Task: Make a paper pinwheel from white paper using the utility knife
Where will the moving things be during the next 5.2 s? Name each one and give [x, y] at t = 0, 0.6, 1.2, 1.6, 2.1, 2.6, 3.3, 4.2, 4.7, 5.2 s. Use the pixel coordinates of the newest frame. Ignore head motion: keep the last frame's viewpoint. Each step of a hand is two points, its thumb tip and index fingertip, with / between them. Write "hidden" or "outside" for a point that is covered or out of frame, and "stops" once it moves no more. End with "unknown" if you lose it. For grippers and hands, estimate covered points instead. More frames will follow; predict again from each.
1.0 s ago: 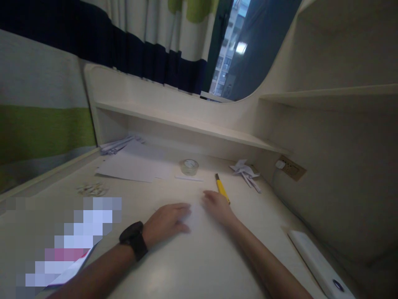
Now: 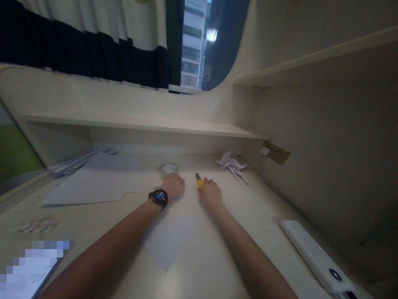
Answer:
yellow utility knife: [200, 183] [198, 209] [198, 220] [197, 221] [198, 222] [198, 221] [196, 222] [189, 229] [193, 224] [192, 224]
thin rolled paper stick: [169, 192] [172, 202] [164, 211] [165, 212] stops
left hand: [181, 186]/[183, 189] [176, 205]/[179, 204] [168, 212]/[171, 213] [167, 213]/[170, 215] [168, 214]/[172, 213] [169, 214]/[176, 208] stops
right hand: [200, 189]/[204, 183] [202, 217]/[197, 203] [200, 224]/[192, 210] [201, 225]/[193, 211] [201, 226]/[193, 211] [202, 225]/[194, 211] [201, 225]/[195, 212] [192, 235]/[189, 227] [198, 228]/[194, 221] [197, 231]/[192, 216]

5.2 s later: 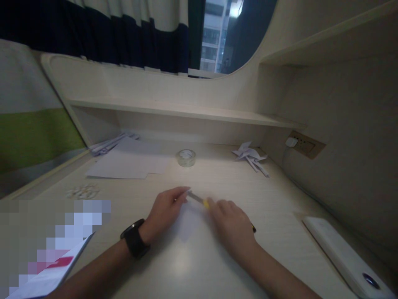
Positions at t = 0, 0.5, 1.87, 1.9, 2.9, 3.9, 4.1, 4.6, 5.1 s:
yellow utility knife: [210, 205] [212, 204] [226, 205] [226, 205] [227, 230] [229, 187] [229, 186] [234, 191] [228, 188]
thin rolled paper stick: [186, 194] [187, 193] [188, 197] [188, 197] [183, 180] [179, 175] [176, 175] [170, 177] [163, 178]
left hand: [187, 192]/[192, 191] [187, 194]/[193, 192] [188, 194]/[195, 192] [189, 195]/[195, 193] [184, 182]/[188, 176] [179, 177]/[180, 182] [177, 172]/[178, 178] [181, 174]/[182, 168] [177, 210]/[176, 208]
right hand: [214, 213]/[209, 200] [216, 211]/[211, 199] [218, 207]/[211, 198] [218, 208]/[211, 199] [213, 201]/[206, 208] [230, 186]/[230, 189] [229, 186]/[230, 189] [222, 189]/[219, 188] [197, 212]/[199, 207]

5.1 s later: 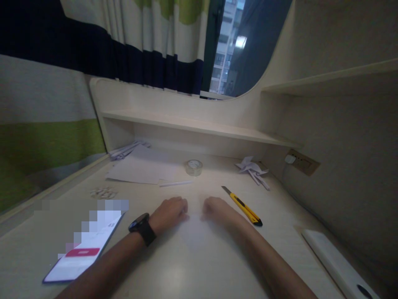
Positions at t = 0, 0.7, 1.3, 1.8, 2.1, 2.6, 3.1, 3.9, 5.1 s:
creased white paper square: [194, 228] [193, 234] [194, 232] [209, 230] [206, 218] [200, 221] [205, 219] [206, 228] [206, 228]
left hand: [186, 215]/[185, 213] [187, 214]/[184, 219] [189, 214]/[184, 222] [186, 213]/[180, 221] [185, 193]/[184, 199] [186, 201]/[178, 210] [196, 222]/[194, 205] [198, 238]/[200, 225] [200, 241]/[200, 226]
right hand: [203, 218]/[205, 213] [209, 220]/[207, 223] [209, 222]/[208, 223] [224, 219]/[225, 222] [222, 214]/[224, 219] [234, 206]/[230, 204] [237, 200]/[239, 196] [218, 227]/[214, 223] [219, 225]/[215, 223]

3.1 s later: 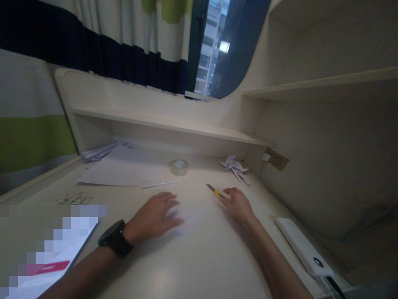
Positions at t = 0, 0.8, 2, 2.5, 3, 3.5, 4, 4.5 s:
creased white paper square: [190, 218] [190, 225] [190, 225] [187, 213] [183, 201] [187, 205] [188, 194] [185, 199]
left hand: [181, 221]/[179, 205] [182, 237]/[184, 224] [185, 239]/[185, 225] [188, 226]/[190, 207] [175, 195]/[178, 195] [175, 200]/[177, 198] [172, 192]/[176, 185] [178, 200]/[181, 193]
right hand: [221, 197]/[223, 193] [202, 224]/[199, 220] [203, 221]/[200, 220] [203, 202]/[197, 201] [187, 208]/[192, 192] [201, 205]/[197, 199] [203, 201]/[199, 193] [201, 203]/[196, 198]

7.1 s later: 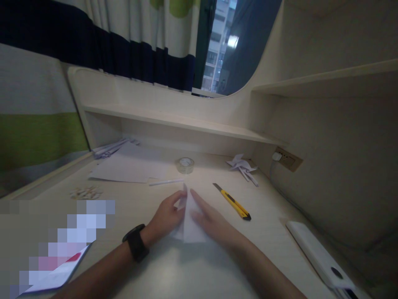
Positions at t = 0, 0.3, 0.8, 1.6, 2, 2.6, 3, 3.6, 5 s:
creased white paper square: [190, 220] [192, 220] [194, 218] [201, 203] [206, 214] [205, 212] [206, 211] [206, 212] [208, 218]
left hand: [190, 208]/[194, 198] [193, 214]/[197, 195] [190, 210]/[188, 198] [192, 200]/[193, 204] [196, 212]/[193, 210] [195, 206]/[194, 202] stops
right hand: [194, 215]/[191, 192] [194, 211]/[198, 187] [200, 201]/[191, 194] [200, 210]/[210, 183] [201, 204]/[207, 190] [201, 203]/[210, 189] [202, 202]/[212, 190] [203, 202]/[213, 191] [228, 186]/[224, 186]

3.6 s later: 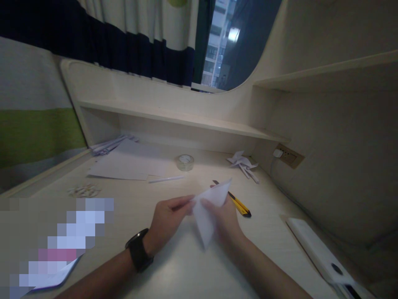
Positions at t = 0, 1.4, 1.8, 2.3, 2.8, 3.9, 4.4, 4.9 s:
creased white paper square: [206, 209] [208, 216] [212, 218] [214, 235] [211, 238] [215, 241] [216, 242] [214, 238]
left hand: [194, 203]/[196, 197] [194, 205]/[193, 199] [197, 210]/[197, 206] [217, 200]/[210, 214] [213, 206]/[212, 213] [217, 211]/[212, 216] [217, 210]/[212, 216] [217, 206]/[212, 215]
right hand: [203, 199]/[213, 189] [228, 184]/[224, 184] [228, 184]/[225, 186] [220, 193]/[216, 195] [219, 193]/[216, 195] [220, 192]/[218, 193] [221, 189]/[219, 192] [221, 187]/[217, 191]

